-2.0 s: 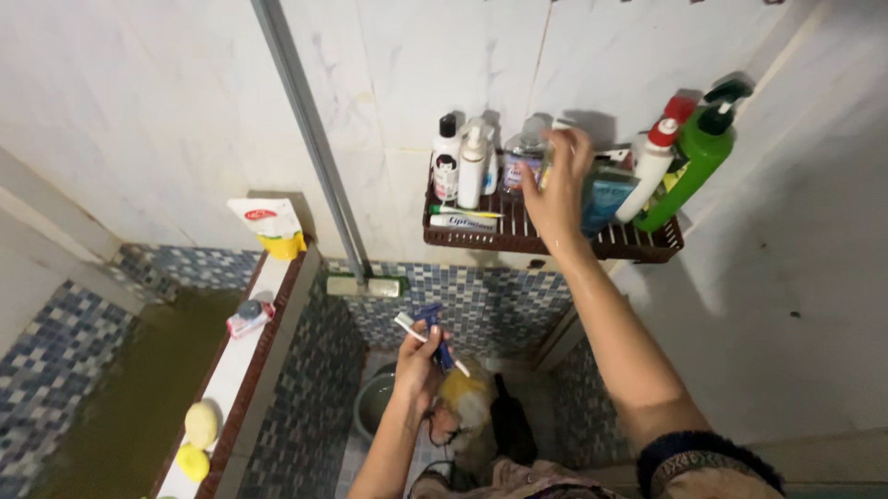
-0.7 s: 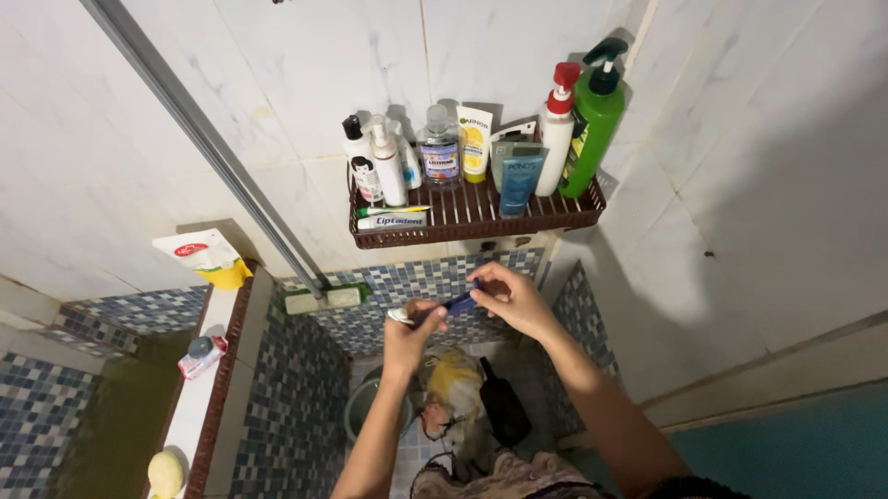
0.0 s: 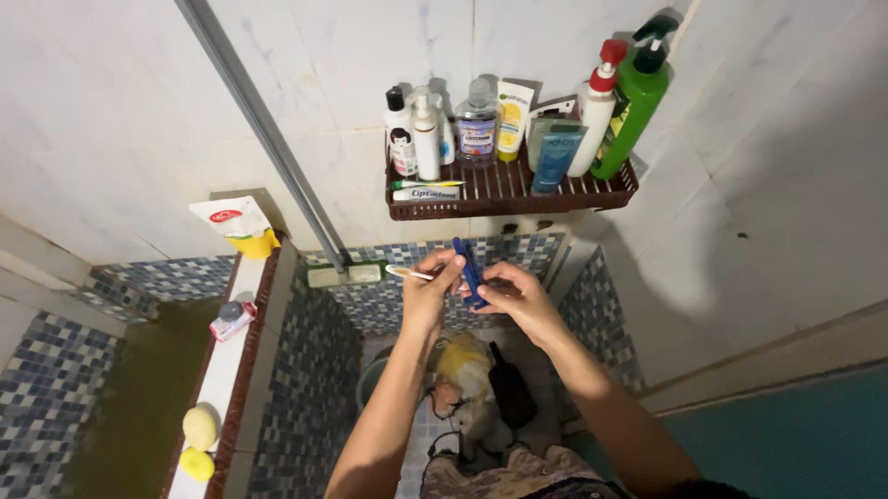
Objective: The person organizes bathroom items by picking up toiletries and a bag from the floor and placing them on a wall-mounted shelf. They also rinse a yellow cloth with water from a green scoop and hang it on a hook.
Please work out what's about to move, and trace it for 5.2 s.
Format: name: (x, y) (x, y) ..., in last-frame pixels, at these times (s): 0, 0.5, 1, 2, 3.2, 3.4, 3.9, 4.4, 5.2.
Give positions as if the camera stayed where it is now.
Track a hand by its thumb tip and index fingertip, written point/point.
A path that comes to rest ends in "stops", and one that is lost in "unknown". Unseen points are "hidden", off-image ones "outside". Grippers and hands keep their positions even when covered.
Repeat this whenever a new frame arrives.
white and orange toothbrush: (422, 276) (372, 301) (406, 289) (649, 104) (613, 165) (611, 165) (649, 156) (525, 257) (442, 371)
blue disposable razor: (463, 269) (410, 293) (443, 286) (661, 119) hidden hidden hidden (624, 173) (624, 173)
blue disposable razor: (473, 277) (444, 291) (500, 262) (655, 139) hidden hidden hidden (634, 164) (634, 164)
left hand: (460, 259)/(462, 255) (404, 283)/(411, 277) (442, 273)/(444, 266) (659, 115)/(658, 91) (630, 161)/(632, 153) (631, 164)/(632, 157) (668, 157)/(668, 150) (510, 220)/(534, 250) (398, 442)/(399, 437)
right hand: (482, 288)/(480, 282) (447, 312)/(434, 303) (490, 280)/(487, 272) (635, 146)/(656, 133) (648, 162)/(650, 142) (650, 167)/(658, 141) (662, 180)/(680, 155) (591, 252)/(569, 266) (465, 339)/(466, 341)

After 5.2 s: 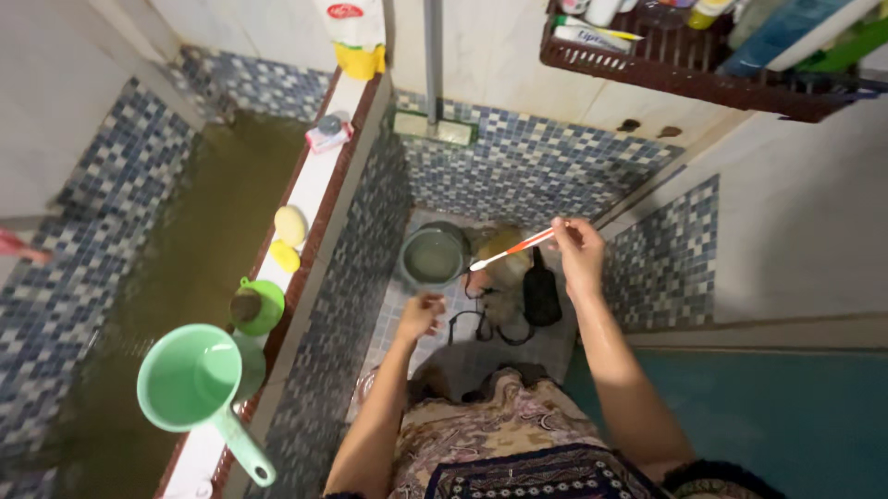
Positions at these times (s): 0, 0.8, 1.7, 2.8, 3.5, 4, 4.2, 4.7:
white and orange toothbrush: (519, 247) (432, 336) (444, 354) (452, 339) stops
black toiletry bag: (540, 294) (540, 294) (535, 308) (535, 309) (504, 288) (494, 227) (502, 212) (511, 166)
left hand: (443, 301)/(442, 299) (433, 339)/(436, 339) (446, 346)/(441, 351) (457, 349)/(452, 352) (481, 218)/(479, 210) (468, 125)/(466, 95) (479, 119)/(481, 85) (517, 45)/(525, 15)
right hand: (557, 222)/(555, 225) (473, 376)/(466, 355) (530, 306)/(542, 300) (547, 318)/(547, 319) (543, 296)/(528, 289) (550, 245)/(516, 241) (547, 234)/(517, 227) (540, 179)/(504, 176)

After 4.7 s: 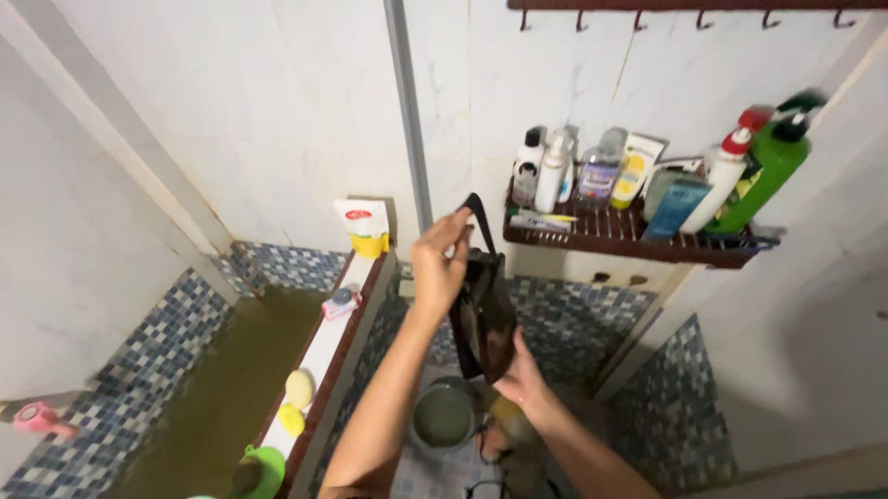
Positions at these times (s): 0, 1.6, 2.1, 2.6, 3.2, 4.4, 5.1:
black toiletry bag: (484, 315) outside outside outside hidden hidden hidden
right hand: (517, 324)/(484, 324) outside outside (483, 91)/(470, 87) (489, 327)/(485, 326) (441, 474)/(438, 460) outside

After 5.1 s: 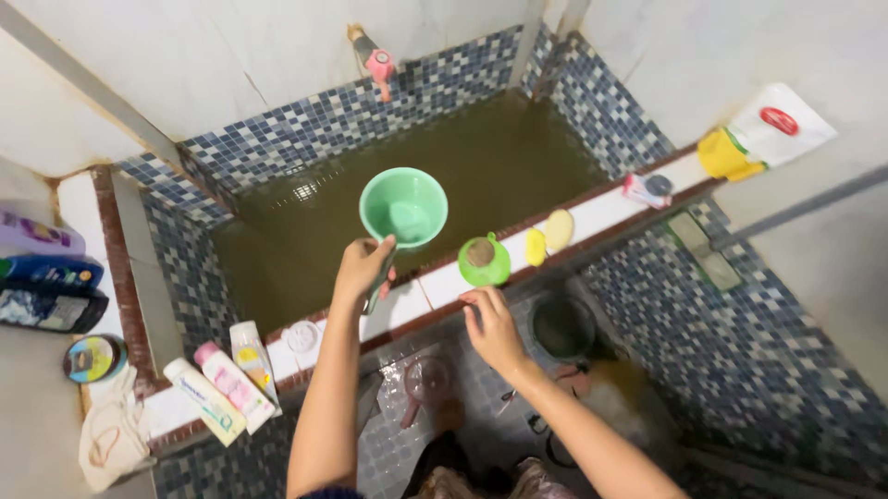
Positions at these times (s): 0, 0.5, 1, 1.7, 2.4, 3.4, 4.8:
green water scoop: (404, 208) (378, 211) (392, 254) (434, 164) (555, 263) (648, 368) (654, 377)
yellow and white mesh bath puff: (620, 388) (620, 388) (620, 388) (620, 388) (620, 388) (620, 399) (592, 421)
left hand: (390, 237)/(389, 256) (384, 224)/(381, 224) (401, 252)/(395, 252) (415, 184)/(418, 195) (509, 298)/(511, 301) (627, 376)/(625, 366) (631, 384)/(629, 375)
right hand: (467, 308)/(465, 296) (419, 251)/(415, 230) (425, 268)/(418, 235) (429, 254)/(418, 231) (653, 437)/(661, 430) (632, 379)/(638, 375) (605, 405)/(611, 393)

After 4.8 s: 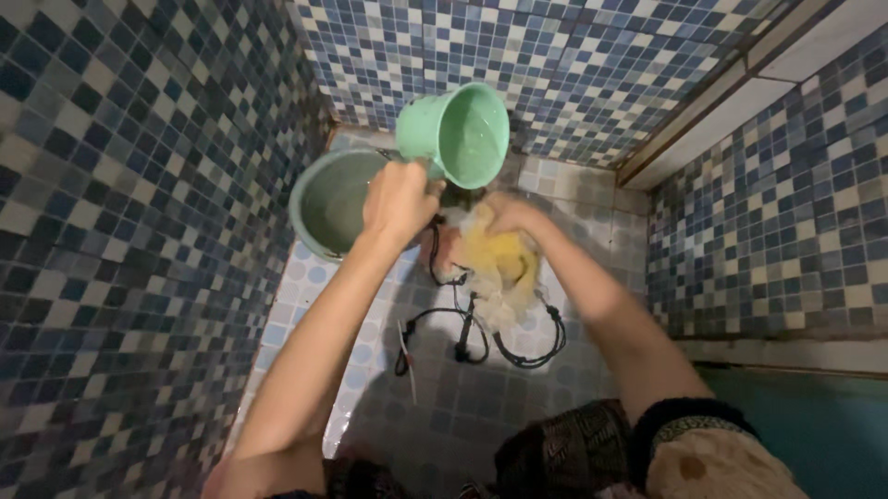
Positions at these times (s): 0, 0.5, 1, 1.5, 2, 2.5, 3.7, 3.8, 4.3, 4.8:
green water scoop: (461, 136) (477, 153) (521, 218) (541, 208) (538, 244) (540, 248) (565, 204) stops
yellow and white mesh bath puff: (497, 258) (553, 188) (500, 183) (522, 204) (548, 218) (541, 220) (535, 197) (534, 196) (561, 194) (624, 165)
left hand: (441, 189)/(426, 177) (450, 195)/(438, 197) (495, 229)/(486, 233) (501, 235)/(491, 240) (518, 250)/(512, 253) (531, 259)/(516, 243) (534, 230)/(530, 219) (532, 237)/(529, 224) (559, 199)/(555, 163) (523, 193)/(522, 185)
right hand: (490, 226)/(483, 204) (559, 133)/(560, 140) (523, 201)/(508, 185) (505, 222)/(504, 211) (590, 192)/(583, 169) (556, 256)/(555, 246) (530, 213)/(530, 207) (528, 218)/(529, 215) (596, 156)/(601, 160) (694, 79)/(690, 87)

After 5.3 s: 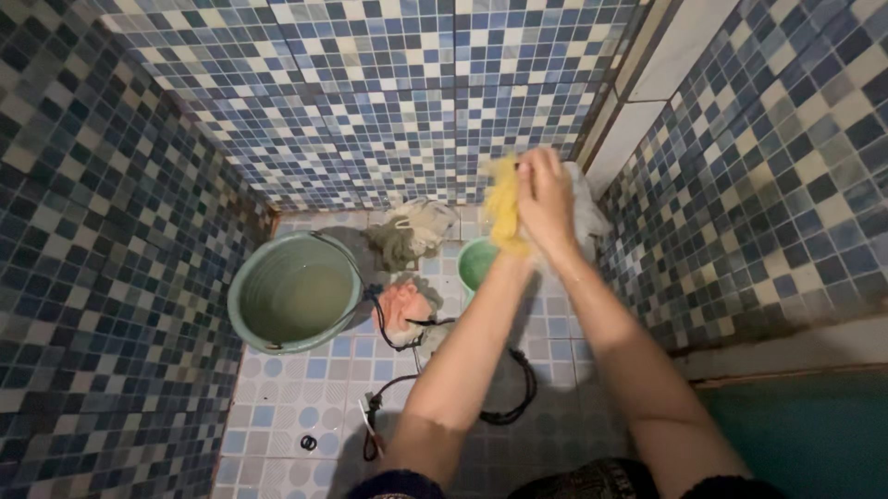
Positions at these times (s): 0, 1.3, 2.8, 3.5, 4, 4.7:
yellow and white mesh bath puff: (520, 205) (560, 211) (556, 229) (515, 228) (477, 236) (472, 238)
olive and cream bath puff: (412, 233) (398, 217) (470, 286) (429, 262) (399, 271) (396, 273)
left hand: (518, 186)/(528, 170) (404, 229)/(375, 211) (486, 310)/(483, 291) (438, 241)/(434, 212) (405, 207)/(397, 203) (393, 213)/(385, 200)
right hand: (525, 165)/(526, 168) (594, 142)/(595, 144) (571, 167)/(576, 164) (534, 154)/(537, 155) (478, 153)/(485, 148) (473, 136)/(485, 132)

